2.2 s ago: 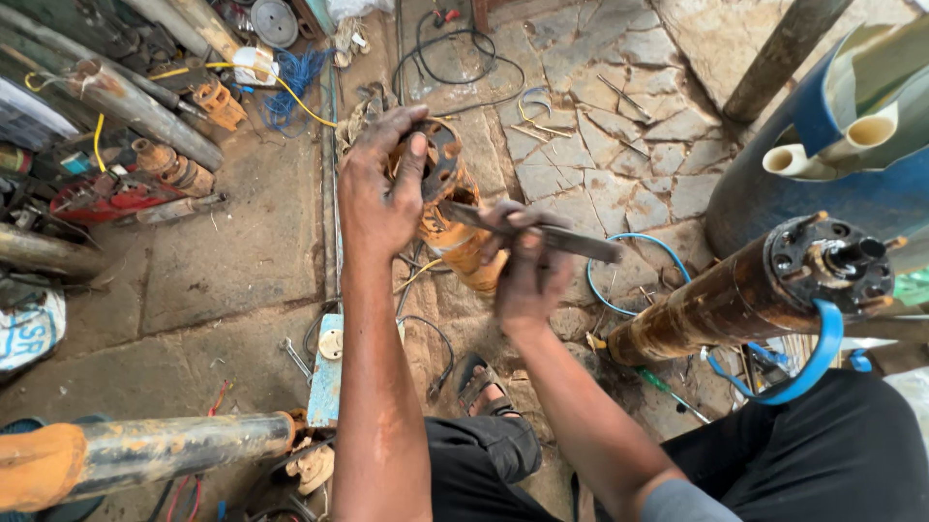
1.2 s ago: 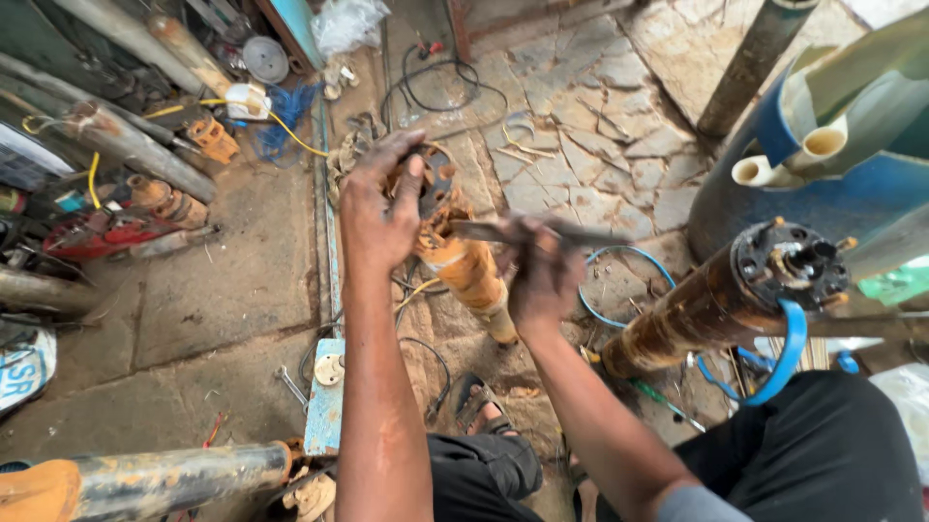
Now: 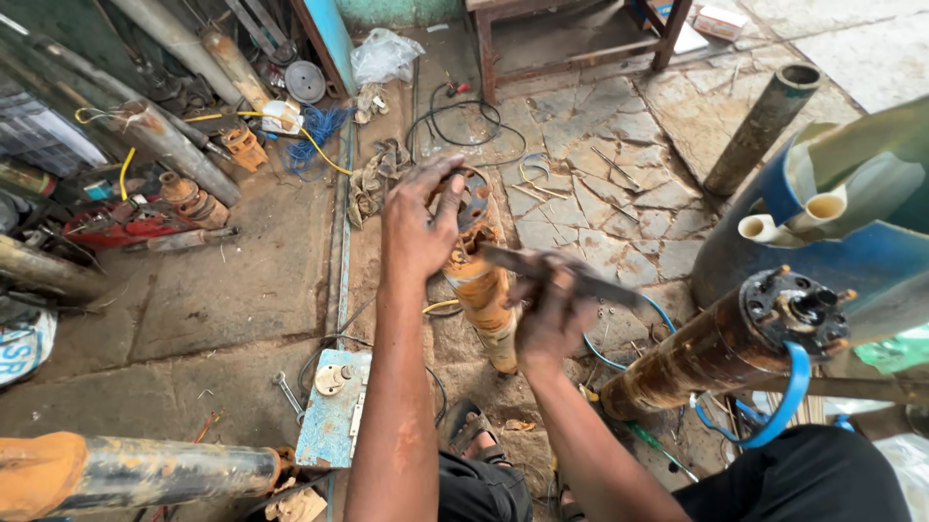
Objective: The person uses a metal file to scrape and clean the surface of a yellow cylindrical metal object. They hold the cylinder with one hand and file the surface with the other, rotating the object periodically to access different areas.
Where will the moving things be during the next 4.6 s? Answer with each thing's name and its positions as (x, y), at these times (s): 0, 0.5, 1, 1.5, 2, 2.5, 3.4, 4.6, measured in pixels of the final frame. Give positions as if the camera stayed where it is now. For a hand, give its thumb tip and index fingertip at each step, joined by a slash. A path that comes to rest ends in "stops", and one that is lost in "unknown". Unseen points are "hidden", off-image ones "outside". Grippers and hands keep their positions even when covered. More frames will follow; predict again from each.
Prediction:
flat metal file: (557, 276) (568, 285) (563, 282) (549, 289) (603, 301) (576, 303) (574, 284) (625, 298)
left hand: (459, 181)/(459, 162) (465, 176)/(460, 158) (457, 176)/(455, 157) (465, 183)/(459, 164) (473, 184)/(466, 163) (474, 179)/(461, 167) (475, 177)/(458, 161) (459, 203)/(449, 180)
right hand: (563, 274)/(550, 259) (556, 274)/(548, 264) (536, 266)/(541, 266) (520, 282)/(534, 267) (598, 304)/(596, 289) (579, 293)/(577, 291) (551, 271)/(541, 280) (606, 279)/(631, 275)

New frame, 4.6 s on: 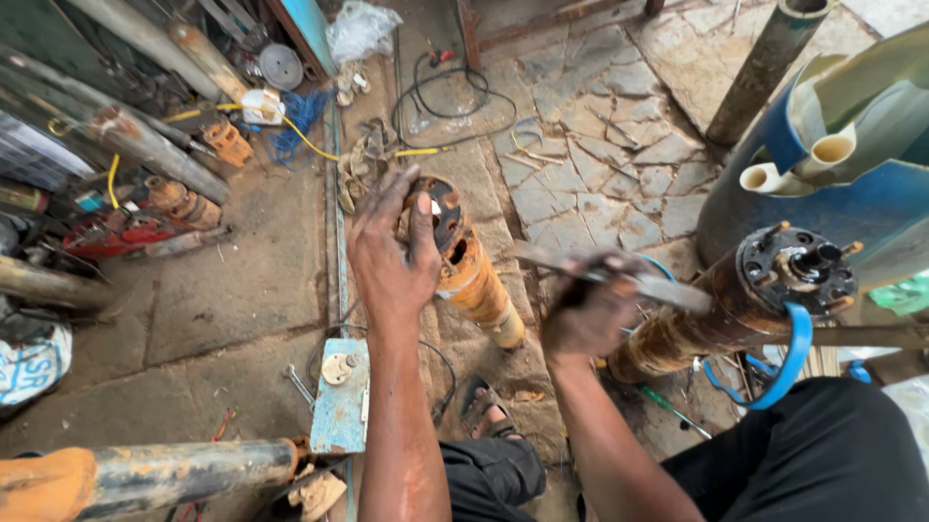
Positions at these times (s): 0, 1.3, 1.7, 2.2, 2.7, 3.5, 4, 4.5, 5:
flat metal file: (610, 277) (572, 250) (533, 233) (537, 240) (607, 270) (539, 283) (555, 325) (548, 325) (592, 288)
left hand: (422, 193)/(411, 169) (411, 225)/(400, 195) (411, 230)/(402, 198) (415, 234)/(403, 201) (414, 236)/(404, 202) (413, 241)/(400, 207) (416, 236)/(401, 205) (415, 238)/(404, 206) (409, 244)/(399, 208)
right hand: (587, 259)/(616, 251) (582, 257)/(559, 239) (555, 239)/(525, 233) (549, 250)/(526, 240) (624, 280)/(602, 269) (559, 274)/(539, 272) (547, 328)/(545, 316) (519, 320)/(529, 299) (592, 299)/(573, 284)

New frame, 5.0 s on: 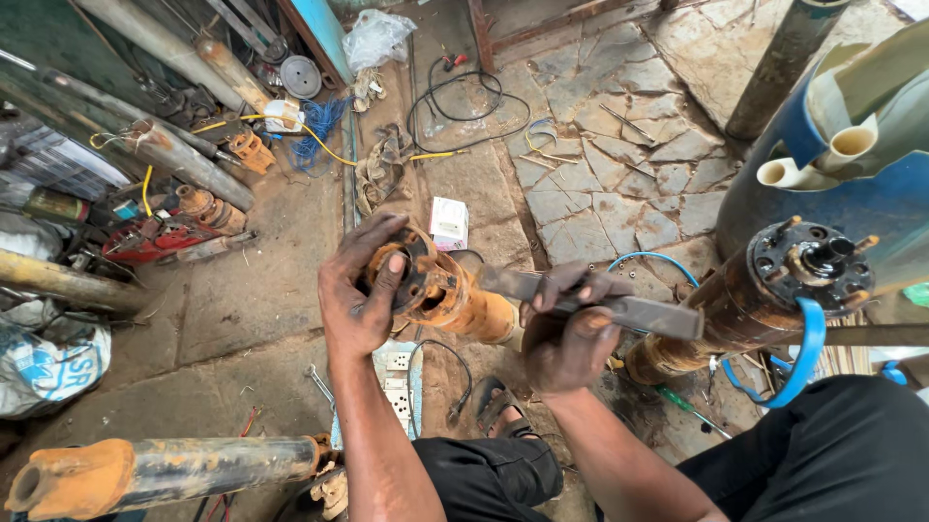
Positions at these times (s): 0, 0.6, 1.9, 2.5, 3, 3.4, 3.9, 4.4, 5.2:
rusty yellow metal cylinder: (462, 303) (456, 306) (470, 293) (468, 288) (469, 291) (473, 289) (470, 277) (484, 275) (469, 298)
flat metal file: (588, 300) (521, 259) (566, 241) (556, 225) (542, 205) (557, 200) (532, 232) (545, 231) (555, 249)
left hand: (406, 257)/(397, 222) (411, 260)/(401, 226) (442, 167)/(433, 167) (417, 151)/(425, 158) (404, 155)/(426, 172) (408, 160)/(427, 182) (406, 159)/(424, 172) (414, 157)/(427, 187) (443, 162)/(444, 163)
right hand: (587, 311)/(569, 295) (517, 265)/(503, 262) (573, 247)/(562, 231) (570, 226)/(554, 223) (541, 202)/(532, 199) (583, 199)/(558, 200) (585, 243)/(562, 233) (579, 233)/(561, 230) (552, 257)/(544, 240)

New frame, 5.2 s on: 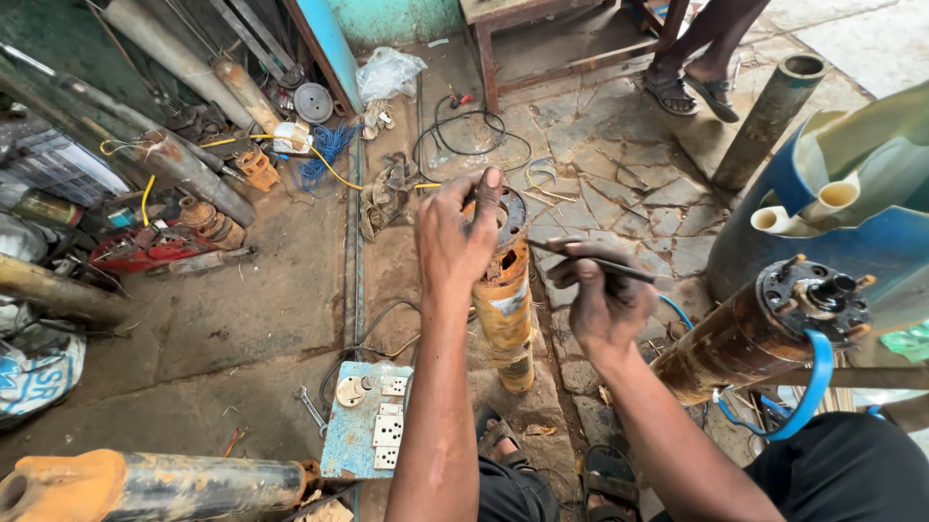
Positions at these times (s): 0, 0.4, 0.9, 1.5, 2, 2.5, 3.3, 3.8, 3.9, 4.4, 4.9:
flat metal file: (592, 261) (624, 291) (632, 280) (585, 267) (598, 277) (601, 293) (583, 281) (557, 313) (550, 318) (553, 320) (538, 280)
left hand: (494, 174)/(484, 178) (481, 170)/(482, 180) (465, 173)/(479, 183) (460, 174)/(477, 187) (462, 172)/(476, 186) (458, 172)/(474, 186) (472, 182)/(482, 203) (462, 183)/(479, 193) (455, 182)/(476, 190) (452, 174)/(479, 182) (467, 171)/(481, 179)
right hand: (590, 267)/(580, 252) (615, 281)/(603, 258) (638, 286)/(617, 261) (597, 277)/(582, 262) (603, 269)/(589, 258) (585, 293)/(575, 268) (560, 269)/(552, 260) (548, 304)/(539, 296) (532, 337)/(526, 319) (547, 339)/(524, 325) (546, 323)/(529, 310)

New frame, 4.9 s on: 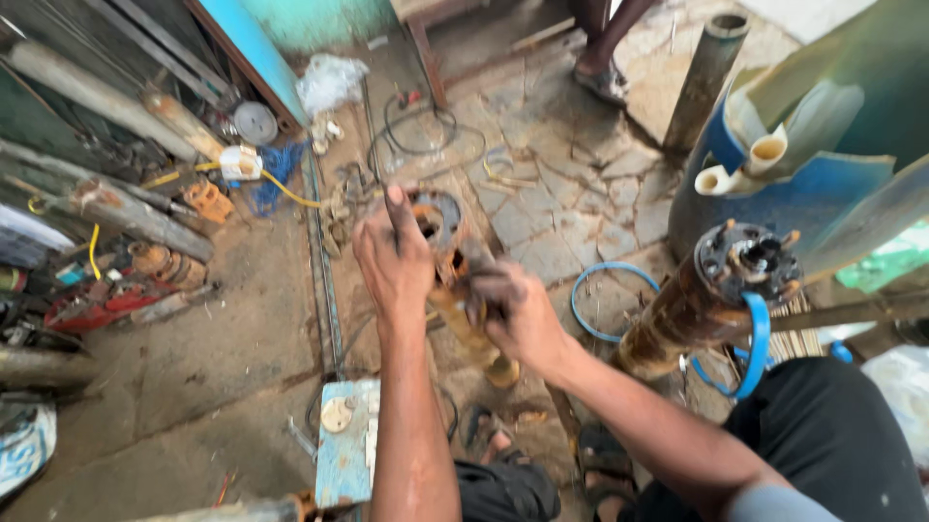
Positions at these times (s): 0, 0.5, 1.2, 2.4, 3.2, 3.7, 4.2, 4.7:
rusty yellow metal cylinder: (456, 302) (469, 311) (458, 315) (460, 319) (467, 325) (464, 320) (464, 316) (462, 311)
flat metal file: (486, 287) (558, 357) (575, 276) (521, 288) (526, 293) (537, 293) (531, 302) (510, 298)
left hand: (393, 192)/(416, 196) (387, 201)/(418, 201) (381, 205)/(414, 204) (398, 203)/(424, 205) (398, 207)/(430, 212) (400, 205)/(429, 204) (397, 207)/(428, 208) (388, 206)/(418, 207)
right hand: (500, 328)/(481, 318) (577, 346)/(563, 313) (572, 276)/(563, 263) (514, 299)/(512, 290) (523, 294)/(524, 291) (539, 300)/(534, 294) (534, 313)/(529, 300) (502, 312)/(507, 315)

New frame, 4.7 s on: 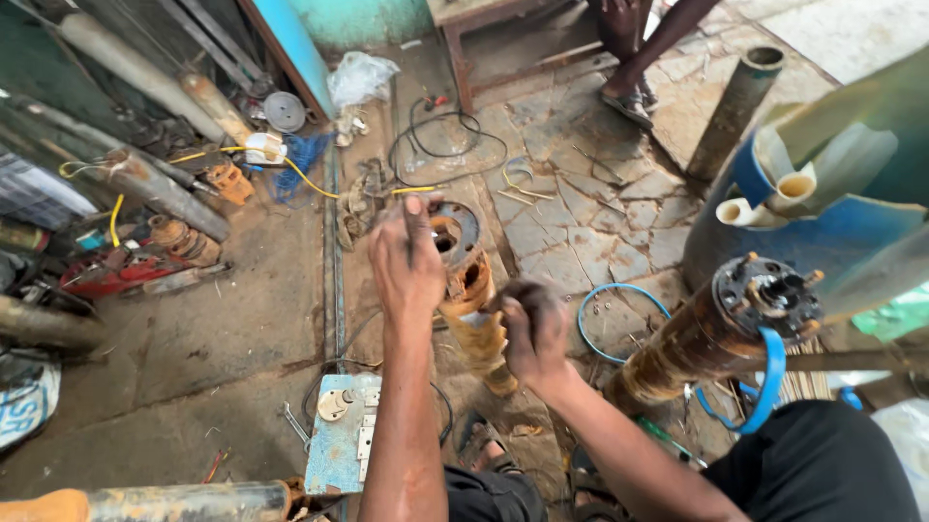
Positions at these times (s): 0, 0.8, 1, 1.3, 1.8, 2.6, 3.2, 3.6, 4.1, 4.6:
flat metal file: (520, 302) (575, 295) (526, 303) (528, 298) (521, 310) (527, 296) (556, 295) (583, 337) (551, 317) (584, 335)
right hand: (511, 316)/(516, 319) (577, 310)/(561, 291) (528, 303)/(527, 293) (526, 310)/(527, 299) (512, 311)/(513, 305) (522, 300)/(518, 291) (565, 295)/(553, 286) (588, 333)/(566, 327) (581, 324)/(554, 311) (578, 325)/(564, 309)

